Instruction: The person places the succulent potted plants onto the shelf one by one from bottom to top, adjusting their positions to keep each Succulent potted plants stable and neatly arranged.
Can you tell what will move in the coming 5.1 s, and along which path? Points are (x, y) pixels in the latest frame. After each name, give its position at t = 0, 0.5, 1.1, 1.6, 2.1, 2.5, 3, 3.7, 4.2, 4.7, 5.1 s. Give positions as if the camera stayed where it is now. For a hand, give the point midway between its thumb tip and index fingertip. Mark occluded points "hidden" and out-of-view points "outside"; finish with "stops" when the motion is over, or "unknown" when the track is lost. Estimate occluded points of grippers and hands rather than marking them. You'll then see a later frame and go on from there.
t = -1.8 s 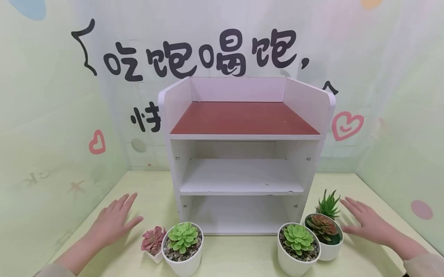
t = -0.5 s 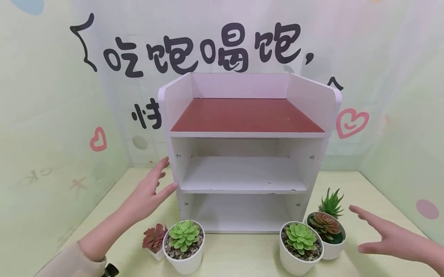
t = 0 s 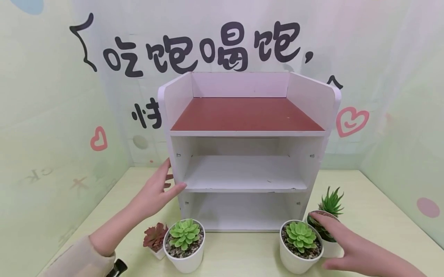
green succulent in tapered white pot: (300, 245) (300, 245) (300, 246) (300, 245) (296, 243) (286, 241) (266, 232) (244, 219) (229, 211) (217, 208) (213, 206)
right hand: (309, 237) (298, 239) (296, 241) (295, 241) (289, 239) (280, 236) (260, 226) (239, 215) (222, 206) (210, 201) (208, 197)

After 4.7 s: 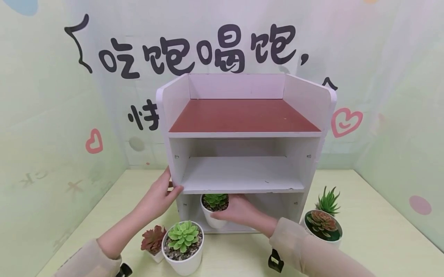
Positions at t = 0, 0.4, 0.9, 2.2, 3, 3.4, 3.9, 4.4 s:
right hand: (208, 202) (206, 199) (206, 197) (203, 194) (219, 215) (203, 238) (181, 237) (181, 240)

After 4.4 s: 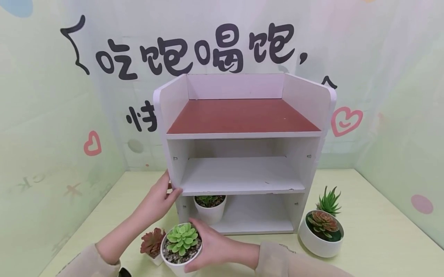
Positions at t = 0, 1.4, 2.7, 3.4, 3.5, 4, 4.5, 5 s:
green succulent in tapered white pot: (182, 249) (182, 250) (239, 229) (259, 212) (261, 210) (264, 208) stops
right hand: (180, 243) (176, 245) (234, 222) (253, 206) (256, 202) (261, 193) stops

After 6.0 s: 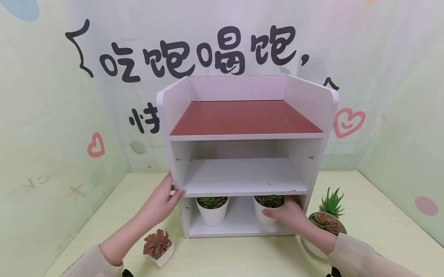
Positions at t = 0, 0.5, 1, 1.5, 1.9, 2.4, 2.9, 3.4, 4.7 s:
right hand: (267, 198) (281, 227) (293, 270) (344, 258) (335, 234) (327, 231) (325, 232) (323, 233) (328, 230)

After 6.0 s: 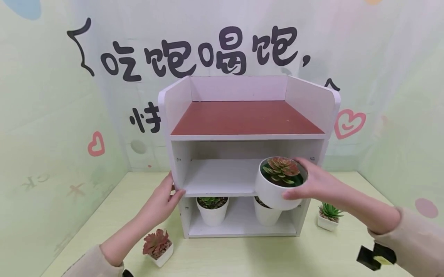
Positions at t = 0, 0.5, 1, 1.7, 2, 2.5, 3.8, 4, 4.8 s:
red-green succulent in round white bowl: (281, 182) (273, 167) (272, 164) stops
right hand: (279, 175) (269, 162) (269, 159) (267, 158) (268, 157) (272, 156) (321, 155) (319, 148) (310, 142)

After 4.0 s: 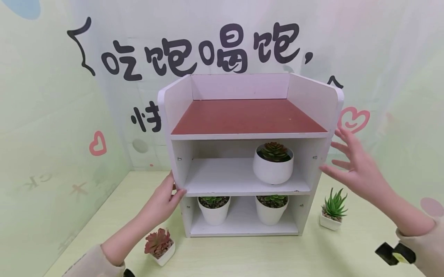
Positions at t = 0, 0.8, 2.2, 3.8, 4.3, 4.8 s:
pink succulent in square white pot: (160, 245) (160, 245) (160, 246) (160, 247) (168, 239) (188, 208)
right hand: (321, 147) (312, 141) stops

